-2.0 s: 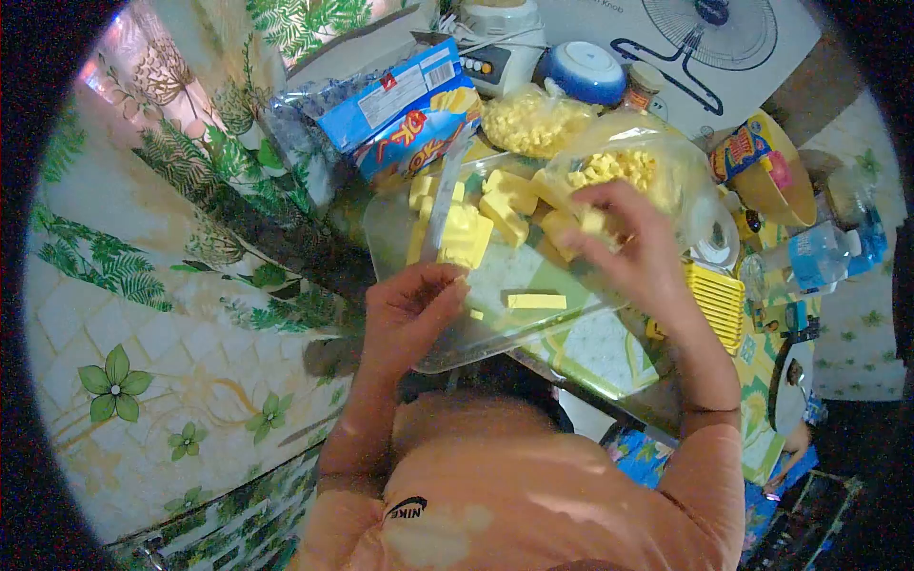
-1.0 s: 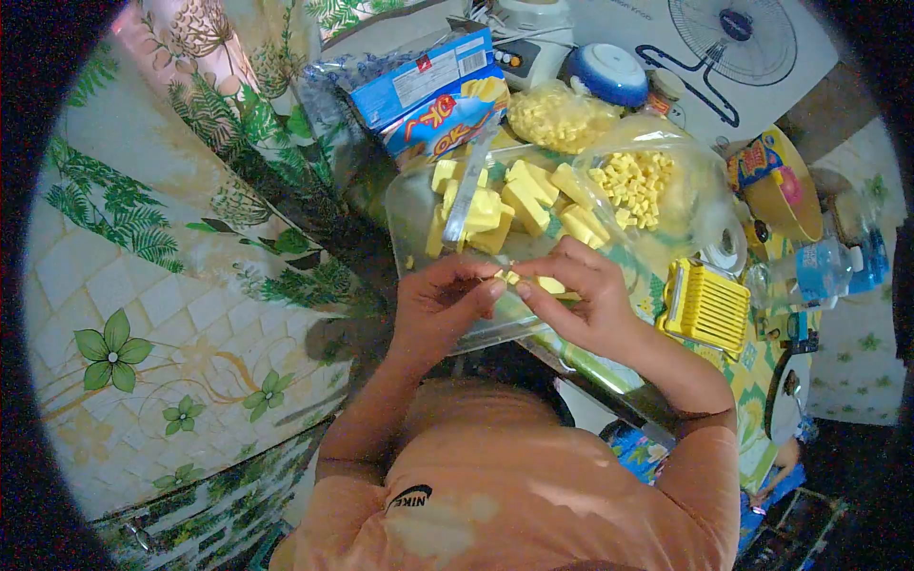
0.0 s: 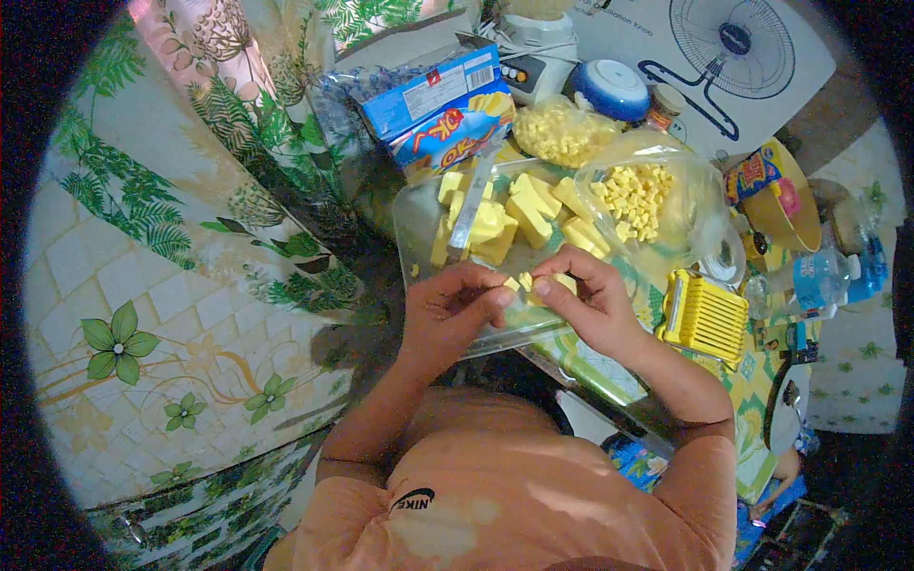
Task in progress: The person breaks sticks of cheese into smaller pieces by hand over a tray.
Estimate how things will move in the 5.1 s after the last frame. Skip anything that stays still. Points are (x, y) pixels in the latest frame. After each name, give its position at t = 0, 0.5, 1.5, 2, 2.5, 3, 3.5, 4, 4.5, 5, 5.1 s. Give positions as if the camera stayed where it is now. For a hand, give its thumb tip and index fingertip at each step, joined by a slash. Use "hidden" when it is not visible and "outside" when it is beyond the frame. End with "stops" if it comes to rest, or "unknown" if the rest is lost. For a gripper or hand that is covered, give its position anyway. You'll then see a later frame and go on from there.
small cheese piece: (518, 283) (519, 291) (492, 280) (528, 253) hidden hidden hidden hidden hidden hidden hidden
yellow cheese stick: (563, 284) (563, 284) (563, 284) (566, 269) (573, 277) (571, 245) (554, 255) (559, 242) (565, 246) stops
left hand: (505, 297)/(504, 288) (510, 306)/(512, 292) (480, 275)/(496, 273) (515, 247)/(520, 242) (654, 204)/(647, 186) (536, 223)/(524, 203) (521, 272)/(517, 262) (503, 251)/(516, 249) (502, 245)/(517, 242) (525, 261)/(528, 254) (520, 258)/(527, 253)
right hand: (539, 286)/(535, 281) (532, 302)/(533, 291) (542, 277)/(538, 246) (536, 289)/(530, 267) (534, 295)/(530, 268) (542, 265)/(532, 233) (537, 280)/(537, 246) (543, 264)/(540, 239) stops

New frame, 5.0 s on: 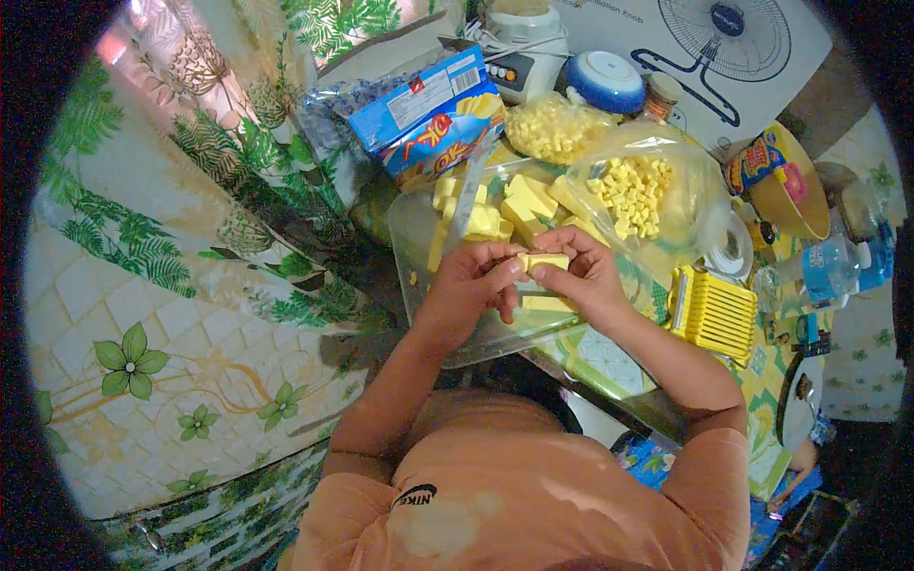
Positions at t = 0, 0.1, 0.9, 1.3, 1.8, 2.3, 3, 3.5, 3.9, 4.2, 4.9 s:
yellow cheese stick: (544, 261) (545, 260) (542, 259) (546, 255) (536, 265) (538, 257) (531, 260) (522, 267) stops
left hand: (517, 266)/(521, 258) (512, 263)/(520, 258) (520, 264)/(522, 259) (502, 253)/(517, 254) (517, 270)/(520, 262) (508, 255)/(517, 255) (506, 258)/(519, 257) (517, 270)/(523, 268) (504, 263)/(516, 261) (498, 258)/(512, 253) (509, 264)/(517, 267)

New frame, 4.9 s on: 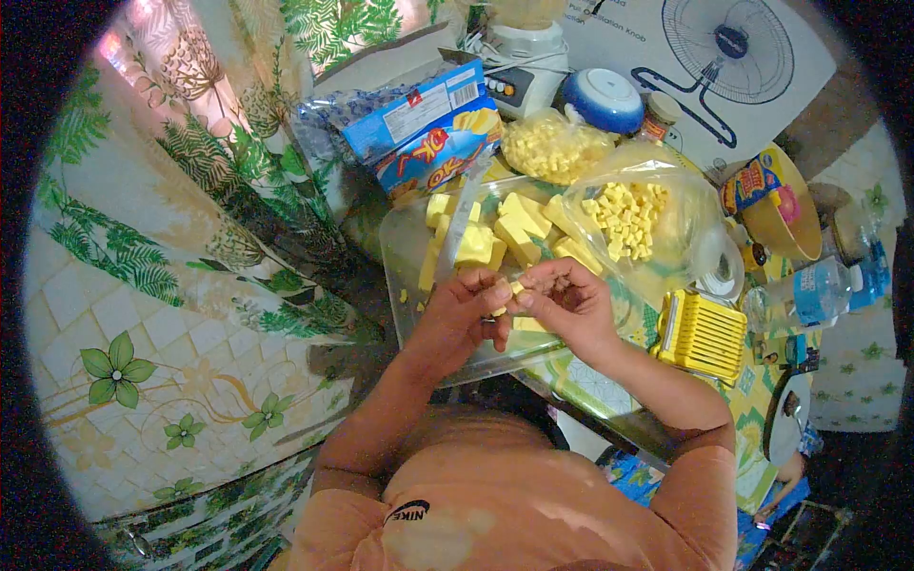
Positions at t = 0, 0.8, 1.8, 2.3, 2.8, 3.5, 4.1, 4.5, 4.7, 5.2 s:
yellow cheese stick: (516, 288) (544, 231) hidden hidden hidden hidden hidden hidden hidden hidden
thick yellow cheese stick: (531, 324) hidden (527, 318) (521, 293) (514, 302) (510, 289) (508, 296) (504, 306) (514, 312) (512, 315)
left hand: (502, 288)/(510, 290) (568, 244)/(556, 227) (628, 218)/(644, 186) (507, 297)/(498, 263) (511, 309)/(508, 300) (512, 328)/(508, 290) (505, 322)/(505, 283) (507, 321)/(504, 286) (514, 332)/(512, 297) (507, 316)/(506, 292)
right hand: (529, 299)/(528, 275) (511, 341)/(512, 301) (536, 337)/(529, 306) (530, 296)/(520, 274) (529, 312)/(525, 262) (526, 324)/(520, 262) (525, 328)/(516, 266) (525, 326)/(510, 269) stops

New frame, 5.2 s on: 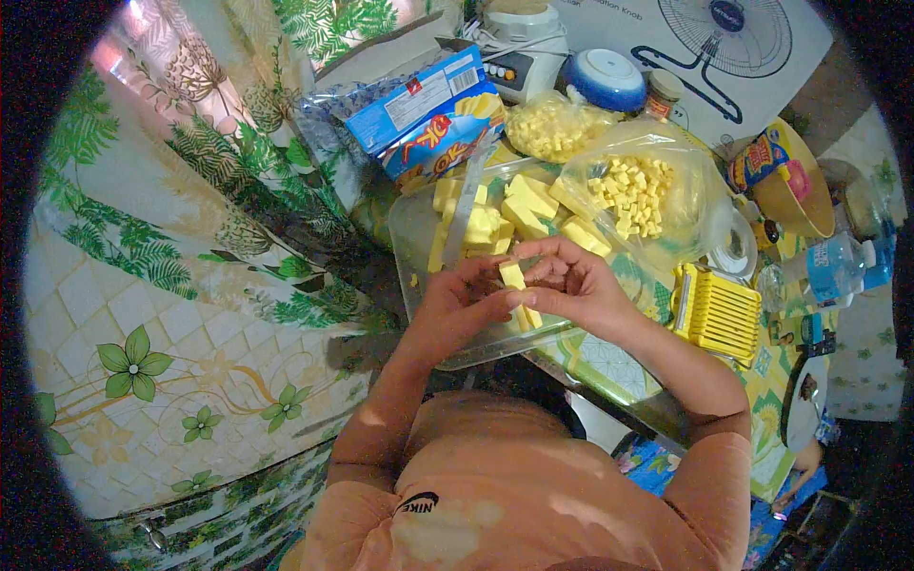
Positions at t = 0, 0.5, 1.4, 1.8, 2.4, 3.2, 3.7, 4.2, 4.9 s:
thick yellow cheese stick: (518, 293) (535, 274) (531, 275) (540, 274) (539, 264) (536, 273) stops
left hand: (514, 294)/(513, 271) (497, 287)/(504, 260) (500, 276)/(508, 271) (506, 276)/(508, 261) (494, 256)/(512, 256) (505, 273)/(516, 267) (506, 277)/(507, 272) (500, 263)/(511, 266) (514, 278)/(516, 268)
right hand: (529, 301)/(519, 253) (539, 271)/(522, 244) (536, 288)/(523, 267) (534, 285)/(526, 251) (538, 274)/(528, 254) (531, 284)/(524, 264) stops

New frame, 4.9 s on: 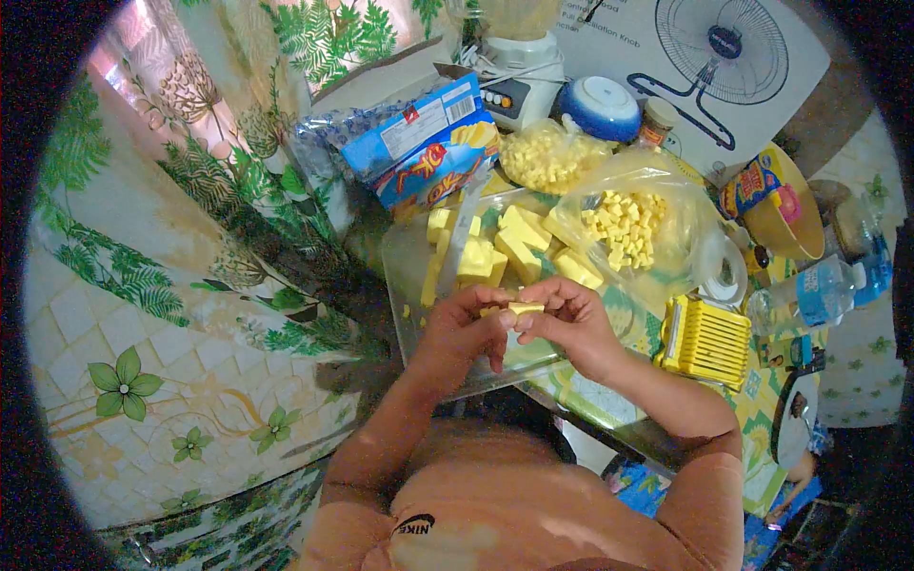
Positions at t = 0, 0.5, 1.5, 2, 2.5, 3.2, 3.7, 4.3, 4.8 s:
thick yellow cheese stick: (526, 308) (524, 305) (517, 306) (515, 309) (508, 309) (504, 308) hidden hidden hidden
left hand: (508, 315)/(510, 304) (493, 305)/(504, 299) (493, 303)/(507, 300) (503, 310)/(510, 304) (491, 302)/(506, 294) (506, 310)/(513, 306) (656, 244)/(648, 224) (629, 237)/(649, 216) (510, 295)/(518, 274)
right hand: (527, 320)/(523, 300) (530, 317)/(524, 292) (527, 315)/(522, 294) (524, 321)/(517, 301) (530, 317)/(523, 294) (512, 340)/(520, 298) (510, 361)/(502, 330) (514, 359)/(498, 324) (520, 349)/(509, 323)

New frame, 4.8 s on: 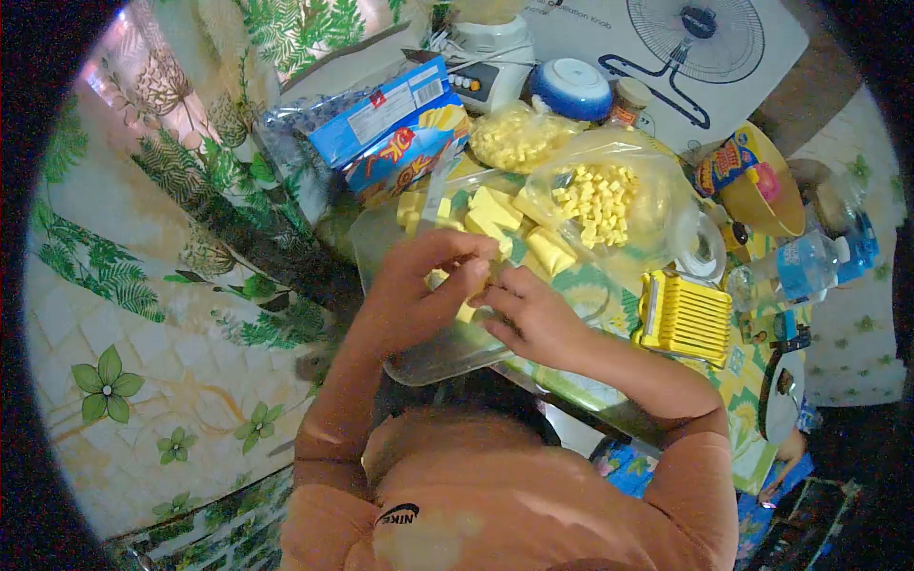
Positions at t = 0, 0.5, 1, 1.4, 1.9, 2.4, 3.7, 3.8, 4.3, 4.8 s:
thin yellow cheese stick: (466, 313) (470, 307) (475, 309) (478, 311) (498, 294) (499, 292) (502, 290) (506, 285) (500, 288) (505, 282)
left hand: (477, 271)/(485, 249) (464, 317)/(467, 294) (458, 312)/(461, 291) (449, 307)/(449, 282) (471, 304)/(461, 287) (471, 300)/(470, 301) (455, 283)/(473, 276) (448, 276)/(471, 271) (475, 294)/(477, 281) (454, 278)/(470, 277)
right hand: (493, 328)/(480, 302) (497, 326)/(481, 295) (490, 323)/(479, 289) (488, 320)/(483, 298) (494, 305)/(490, 286) (493, 305)/(489, 283) (494, 300)/(480, 285) (500, 293)/(483, 278) (493, 296)/(488, 268) (498, 290)/(492, 267)

